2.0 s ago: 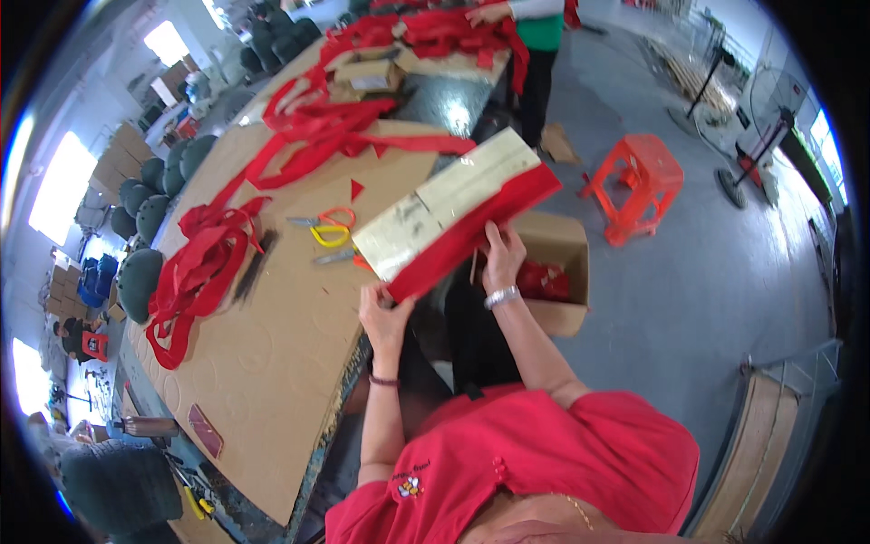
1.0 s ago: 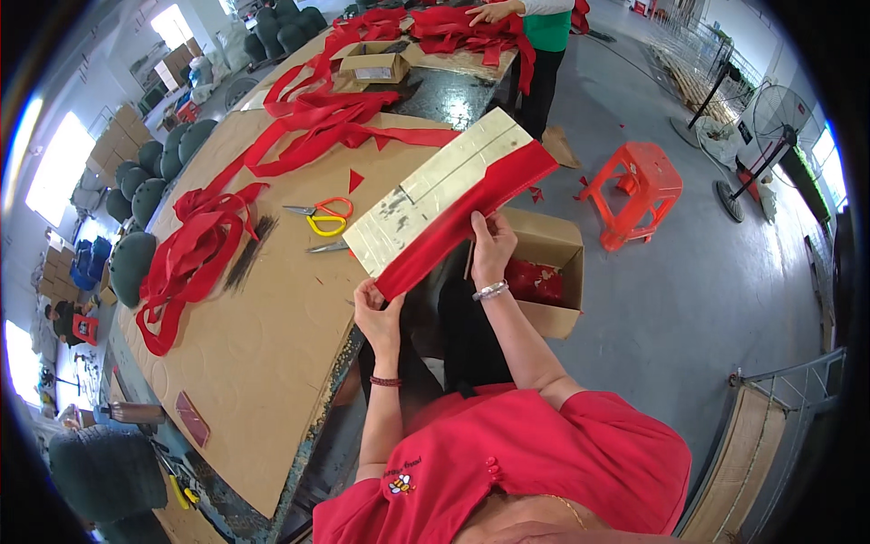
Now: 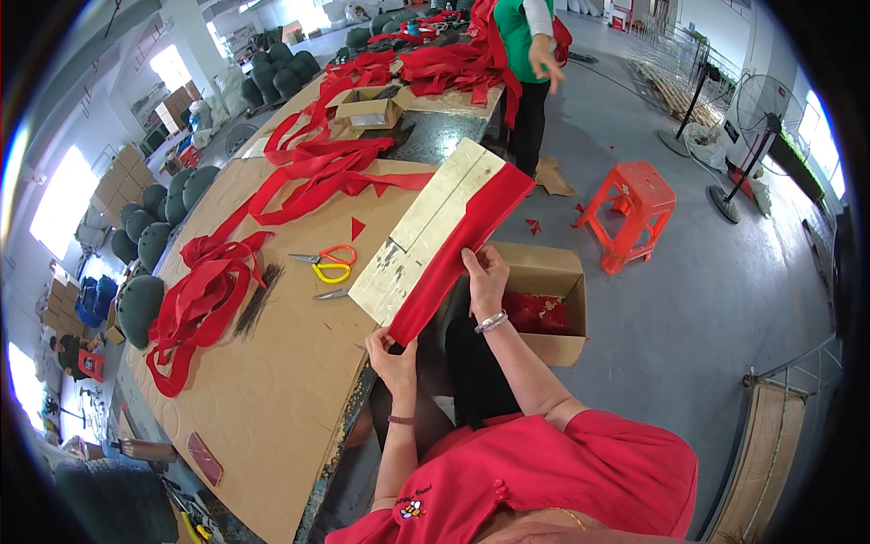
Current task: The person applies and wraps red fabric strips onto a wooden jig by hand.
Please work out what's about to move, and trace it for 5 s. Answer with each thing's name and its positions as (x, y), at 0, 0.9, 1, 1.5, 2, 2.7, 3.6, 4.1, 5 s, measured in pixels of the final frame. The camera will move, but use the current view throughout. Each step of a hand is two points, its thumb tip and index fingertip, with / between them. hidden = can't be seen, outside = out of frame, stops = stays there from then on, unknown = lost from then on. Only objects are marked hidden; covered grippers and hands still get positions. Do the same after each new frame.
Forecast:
flat wooden jig board: (428, 231) (414, 241) (414, 241) (419, 240) (392, 281) (422, 338) (416, 320) (417, 314) (412, 307)
folded red fabric band: (459, 253) (448, 253) (449, 253) (452, 256) (432, 266) (415, 334) (419, 337) (411, 329) (399, 317)
left hand: (411, 335)/(390, 331) (408, 347)/(390, 347) (406, 344)/(389, 345) (406, 344)/(387, 343) (361, 324)/(354, 319) (363, 323)/(355, 314) (359, 339)/(344, 331) (348, 332)/(335, 325) (334, 319)/(322, 312)
right hand: (466, 249)/(471, 260) (453, 253)/(460, 261) (454, 254)/(458, 261) (465, 252)/(466, 254) (445, 274)/(452, 273) (449, 351)/(446, 347) (441, 345)/(440, 342) (429, 338)/(430, 335) (419, 329)/(419, 321)

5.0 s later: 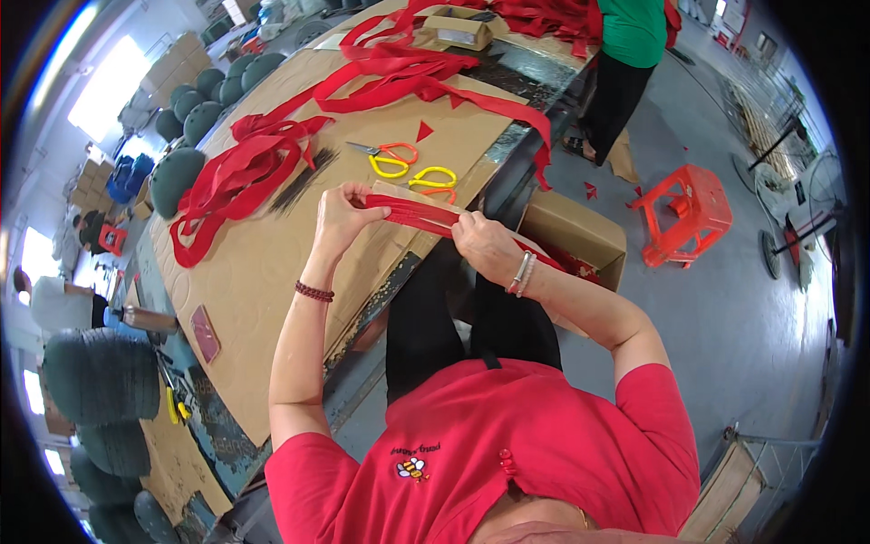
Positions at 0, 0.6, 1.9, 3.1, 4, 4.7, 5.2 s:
flat wooden jig board: (465, 218) hidden (442, 270) (416, 310) (414, 323) (425, 318) (425, 324)
folded red fabric band: (449, 224) (436, 219) (444, 250) (430, 280) (430, 291) stops
left hand: (382, 209)/(372, 200) (386, 203)/(368, 198) (370, 197)/(351, 191) (344, 251)/(351, 243) (334, 274)/(333, 269) (369, 255)/(371, 256) (366, 259)/(374, 255)
right hand: (465, 242)/(467, 235) (461, 233)/(460, 230) (444, 238)/(449, 233) (442, 288)/(452, 280) (443, 296)/(447, 288) (450, 291)/(450, 284) (450, 294)/(447, 288)

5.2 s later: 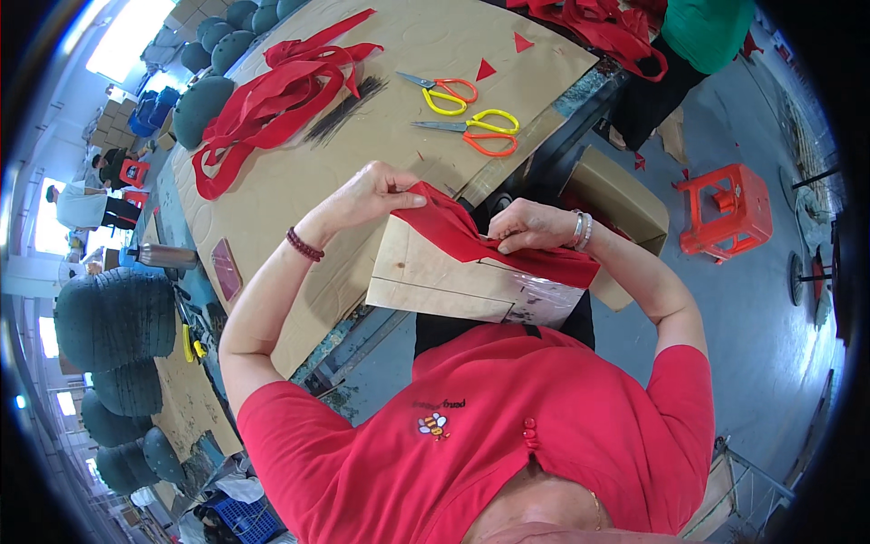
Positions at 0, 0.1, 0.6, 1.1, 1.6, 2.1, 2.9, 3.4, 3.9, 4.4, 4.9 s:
flat wooden jig board: (473, 282) (475, 274) (480, 281) (478, 294) (471, 154) (528, 98) (557, 129) (578, 141) (599, 113) (580, 116) (573, 110)
folded red fabric band: (489, 249) (488, 236) (488, 240) (488, 260) (529, 167) (546, 140) (553, 166) (568, 175) (591, 151) (575, 157) (579, 153)
left hand: (418, 204)/(426, 200) (409, 201)/(423, 187) (391, 216)/(409, 202) (389, 235)/(416, 215) (373, 154)/(379, 153) (492, 218)/(456, 182) (479, 183)/(467, 165) (499, 194)/(487, 164) (502, 143)/(504, 139) (504, 148)/(513, 157) (523, 181)/(524, 185)
right hand: (502, 252)/(500, 245) (502, 242)/(502, 237) (506, 250)/(507, 245) (498, 262)/(494, 254) (519, 141)/(521, 141) (583, 121)/(583, 125) (579, 167)/(585, 170) (595, 177)/(596, 181) (620, 157)/(622, 160) (610, 164)/(611, 165) (602, 152)/(603, 158)

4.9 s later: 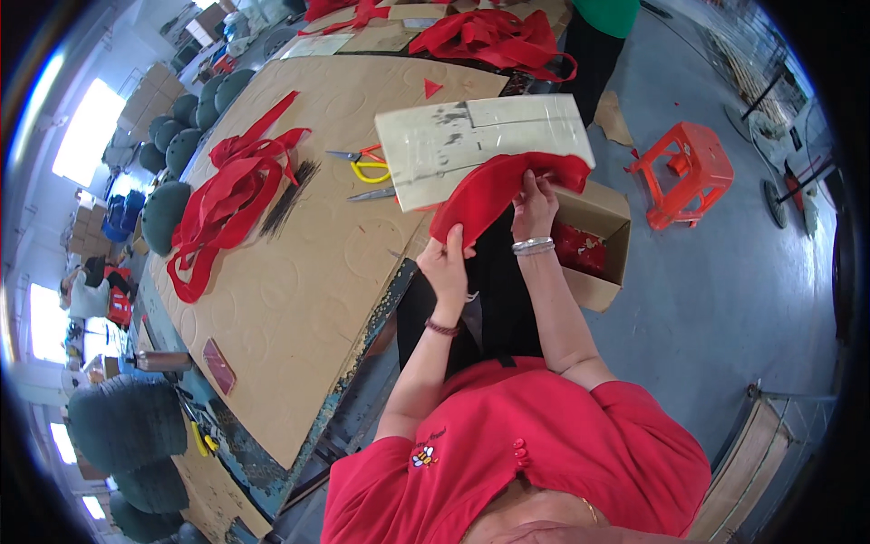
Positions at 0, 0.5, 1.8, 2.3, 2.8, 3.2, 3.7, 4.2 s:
flat wooden jig board: (483, 143) (440, 218) (460, 326) (459, 335) (466, 327) (449, 325) (305, 306) (305, 306)
folded red fabric band: (503, 181) (498, 213) (452, 302) (432, 280) (446, 209) (597, 124) (635, 182) (454, 166)
left hand: (454, 228)/(458, 230) (366, 215)/(360, 202) (375, 296)/(380, 284) (349, 281)/(352, 267) (461, 306)/(447, 288) (437, 316)/(417, 306) (284, 261)/(278, 255) (477, 238)/(454, 207)
right hand: (527, 172)/(529, 177) (504, 202)/(509, 189) (466, 300)/(463, 288) (452, 270)/(452, 260) (468, 212)/(461, 205) (611, 133)/(598, 115) (647, 186)/(640, 173) (465, 171)/(464, 169)

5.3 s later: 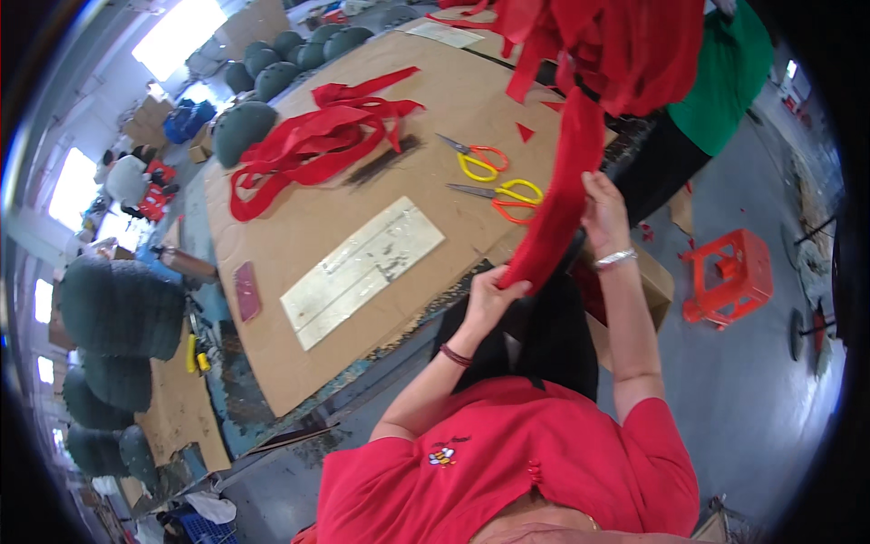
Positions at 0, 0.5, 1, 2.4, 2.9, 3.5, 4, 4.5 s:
folded red fabric band: (564, 197) (631, 175) (522, 106) (477, 105) (442, 213) (481, 137) (683, 291) (697, 314)
loose tangle of red ribbon: (315, 144) (323, 138) (329, 146) (271, 196) (271, 196) (273, 196) (285, 199) (263, 210)
left hand: (527, 285)/(527, 274) (315, 162)/(304, 123) (320, 143)/(328, 128) (535, 159)/(532, 158) (407, 332)/(436, 324) (288, 214)/(269, 175) (277, 223)/(279, 178) (249, 195)/(252, 194)
right hand: (586, 170)/(584, 169) (638, 181)/(626, 159) (539, 110)/(523, 101) (523, 95)/(501, 90) (456, 209)/(459, 203) (507, 164)/(485, 156) (698, 291)/(687, 267) (719, 299)/(713, 280)

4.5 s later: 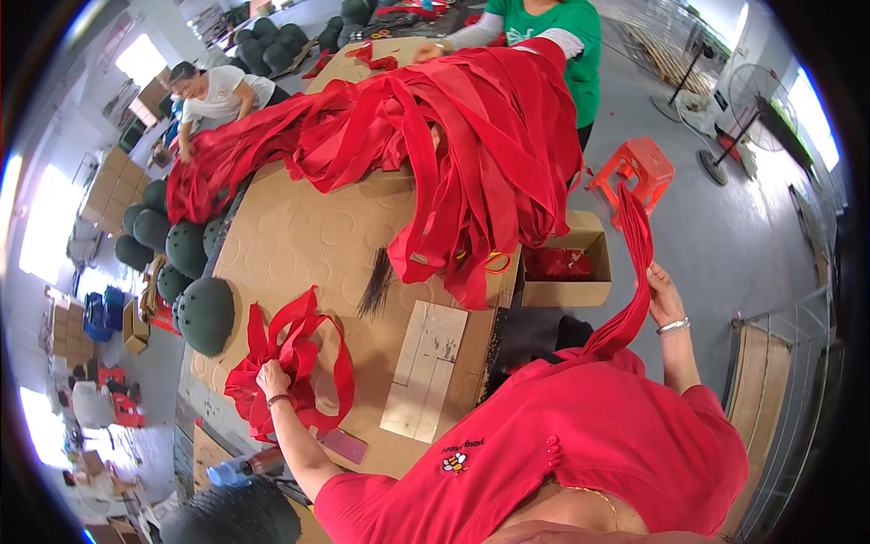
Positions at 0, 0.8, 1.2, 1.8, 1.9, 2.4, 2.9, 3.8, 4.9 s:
folded red fabric band: (639, 279) (634, 237) (623, 263) (675, 271) (680, 277) (711, 274) (702, 221) (625, 243) (760, 322)
loose tangle of red ribbon: (285, 374) (268, 387) (327, 401) (304, 354) (323, 345) (435, 324) (521, 299) (518, 405) (613, 283)
left hand: (277, 372)/(278, 370) (254, 400)/(245, 388) (299, 402)/(285, 391) (293, 337)/(293, 302) (317, 330)/(315, 296) (447, 292)/(438, 268) (549, 281)/(539, 271) (534, 401)/(522, 395) (641, 251)/(642, 240)
right hand: (647, 267)/(639, 257) (643, 239)/(633, 227) (632, 245)/(621, 236) (684, 265)/(679, 256) (689, 271)/(684, 263) (717, 270)/(713, 265) (708, 225)/(697, 222) (623, 225)/(607, 217) (764, 321)/(762, 313)

